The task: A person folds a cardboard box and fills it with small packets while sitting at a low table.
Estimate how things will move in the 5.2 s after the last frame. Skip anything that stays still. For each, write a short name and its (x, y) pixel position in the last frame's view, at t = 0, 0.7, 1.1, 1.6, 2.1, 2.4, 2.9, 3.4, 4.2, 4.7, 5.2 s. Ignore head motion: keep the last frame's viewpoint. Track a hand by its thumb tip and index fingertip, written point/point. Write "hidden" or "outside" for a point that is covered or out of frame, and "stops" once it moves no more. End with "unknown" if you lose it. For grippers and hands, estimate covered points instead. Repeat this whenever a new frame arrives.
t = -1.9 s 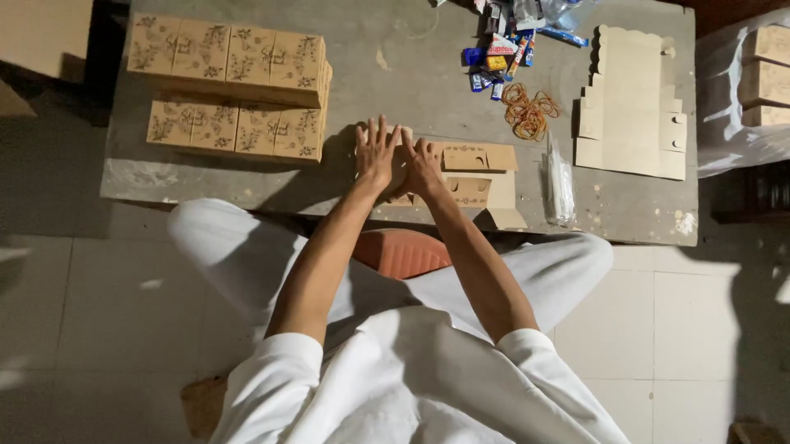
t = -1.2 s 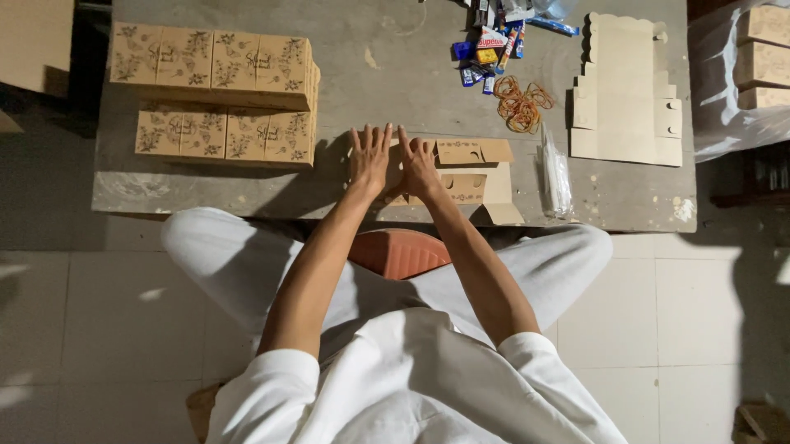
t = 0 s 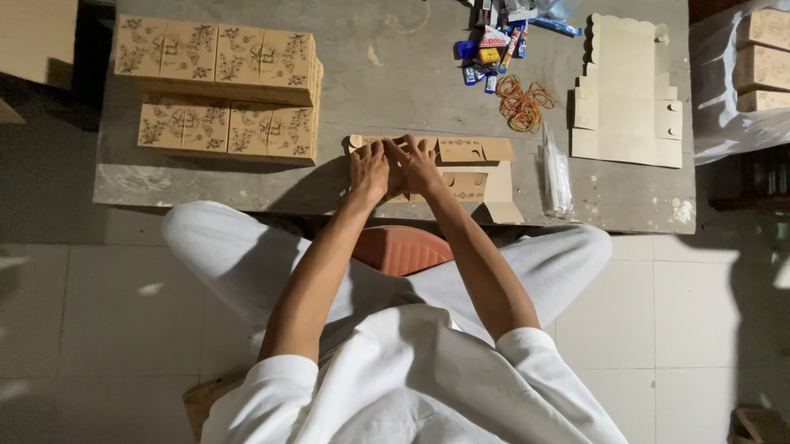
left hand: (377, 183)/(383, 157) (364, 173)/(374, 143) (365, 172)/(374, 143) (364, 171)/(374, 143) (362, 170)/(372, 143) (367, 170)/(375, 141) (388, 156)/(399, 132) (376, 156)/(386, 137) (362, 152)/(363, 139) (372, 149)/(364, 144) (368, 144)/(360, 147)
right hand: (393, 197)/(386, 140) (392, 196)/(382, 138) (390, 199)/(382, 137) (390, 191)/(396, 138) (403, 170)/(406, 139) (404, 167)/(404, 137) (393, 175)/(403, 135) (402, 171)/(404, 136) (395, 176)/(401, 134) (402, 172)/(402, 137) (390, 187)/(402, 137)

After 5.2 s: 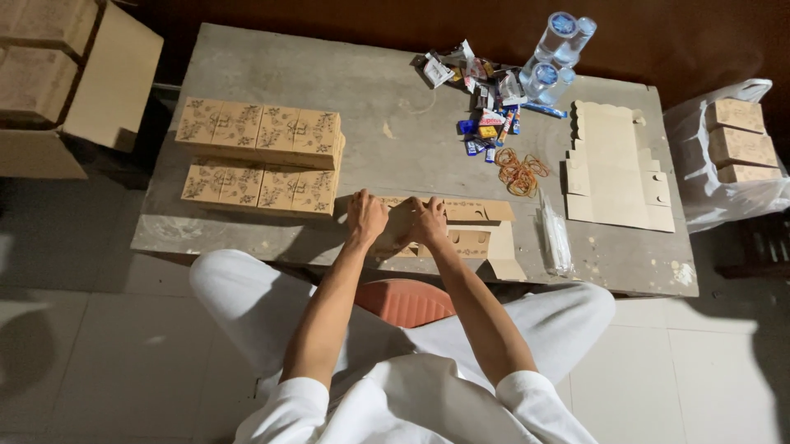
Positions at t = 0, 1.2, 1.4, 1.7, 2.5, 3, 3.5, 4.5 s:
left hand: (381, 205)/(374, 207) (370, 214)/(370, 217) (370, 212)/(371, 218) (369, 212)/(369, 217) (369, 220)/(360, 201) (368, 202)/(364, 202) (380, 206)/(375, 204) (391, 220)/(380, 205)
right hand: (400, 244)/(412, 199) (397, 249)/(380, 200) (398, 249)/(383, 198) (398, 248)/(394, 198) (396, 247)/(411, 214) (391, 253)/(406, 219) (389, 250)/(403, 214) (398, 239)/(384, 199)

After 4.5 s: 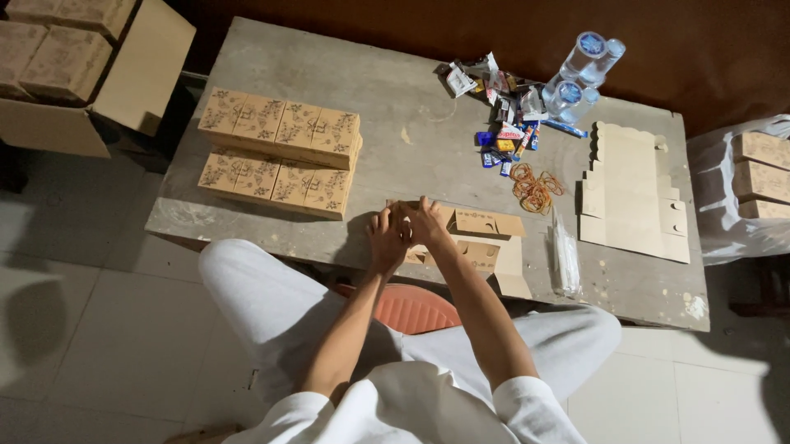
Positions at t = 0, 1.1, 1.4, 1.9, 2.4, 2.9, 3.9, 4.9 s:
left hand: (407, 223)/(397, 207) (392, 256)/(392, 223) (389, 258)/(384, 234) (392, 261)/(386, 228) (395, 257)/(389, 241) (386, 260)/(385, 246) (389, 260)/(382, 252) (391, 267)/(383, 260)
right hand: (412, 243)/(401, 202) (402, 250)/(404, 206) (400, 252)/(399, 201) (401, 252)/(397, 201) (401, 251)/(397, 200) (401, 253)/(399, 206) (385, 252)/(389, 200) (385, 256)/(393, 206)

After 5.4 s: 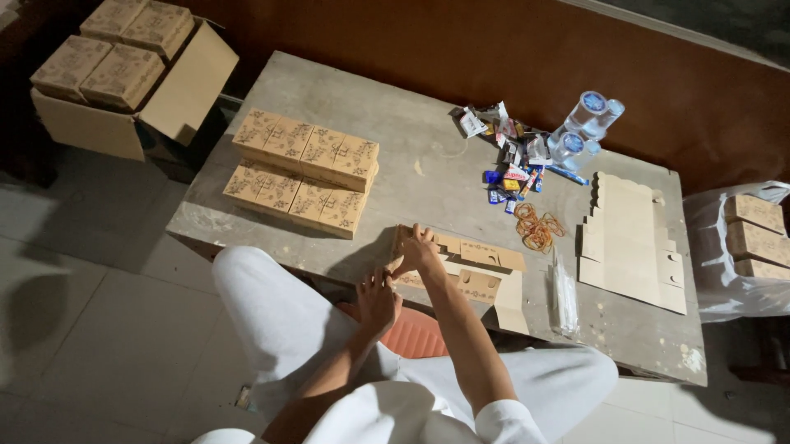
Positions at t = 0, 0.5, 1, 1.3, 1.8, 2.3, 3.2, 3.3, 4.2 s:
left hand: (395, 294)/(388, 276) (394, 299)/(387, 279) (393, 288)/(388, 278) (387, 276)/(390, 265) (406, 267)/(395, 246) (398, 262)/(391, 250) (398, 241)/(392, 230) (397, 240)/(391, 233) (386, 279)/(387, 269)

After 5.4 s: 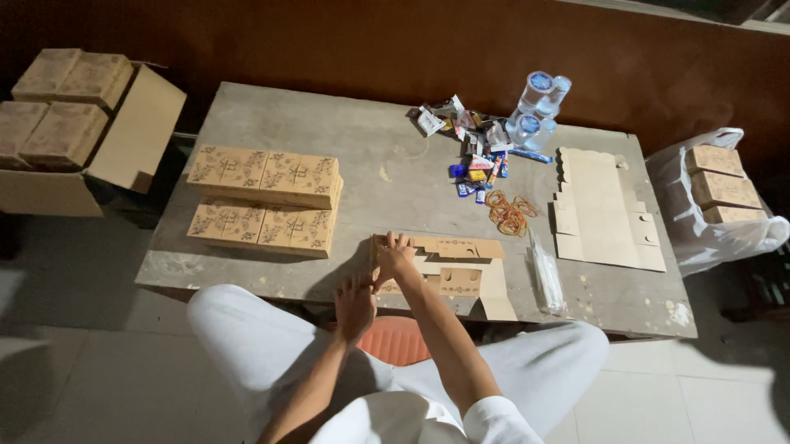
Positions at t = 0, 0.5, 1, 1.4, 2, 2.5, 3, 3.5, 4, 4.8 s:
printed brown cardboard box blank: (437, 265) (436, 266) (436, 267) (435, 266) (433, 268) (436, 265) (436, 262) (435, 247) stops
left hand: (368, 297)/(370, 290) (375, 276)/(370, 257) (372, 247)/(372, 239) (379, 248)/(371, 238) (377, 250)/(372, 234) (392, 274)/(379, 239) (445, 316)/(443, 297) (436, 293)/(429, 274) (426, 279)/(419, 262) (414, 272)/(407, 253)
right hand: (374, 291)/(376, 239) (374, 289)/(376, 241) (371, 293)/(377, 243) (379, 290)/(383, 261) (417, 274)/(425, 255) (490, 265)/(504, 247) (474, 274)/(472, 257) (487, 273)/(477, 258) (482, 266)/(493, 258) (467, 275)/(486, 274)

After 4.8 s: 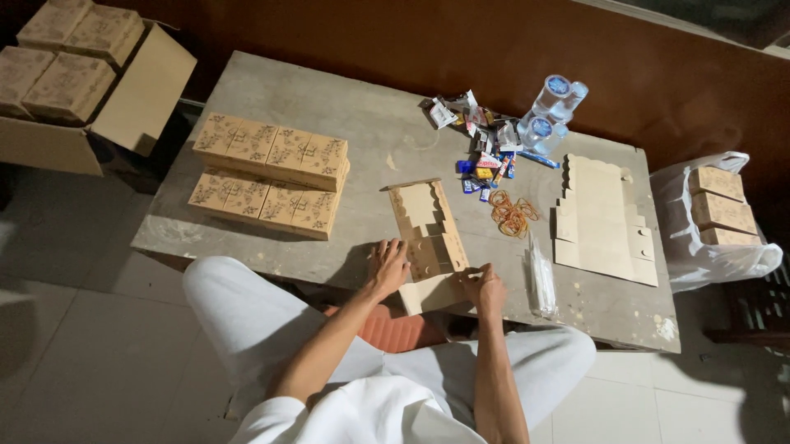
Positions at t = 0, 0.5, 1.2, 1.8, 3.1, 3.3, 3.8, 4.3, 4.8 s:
left hand: (410, 263)/(406, 244) (403, 278)/(398, 271) (408, 298)/(414, 279) (410, 302)/(411, 274) (397, 275)/(404, 266) (397, 263)/(398, 259) (400, 262)/(398, 260) (396, 257)/(394, 256) (399, 266)/(403, 262)
right hand: (463, 272)/(481, 272) (456, 283)/(462, 282) (456, 279)/(460, 286) (444, 275)/(446, 271) (439, 279)/(439, 274) (449, 277)/(454, 262) (447, 269)/(442, 264) (449, 263)/(459, 256) (444, 273)/(439, 262)

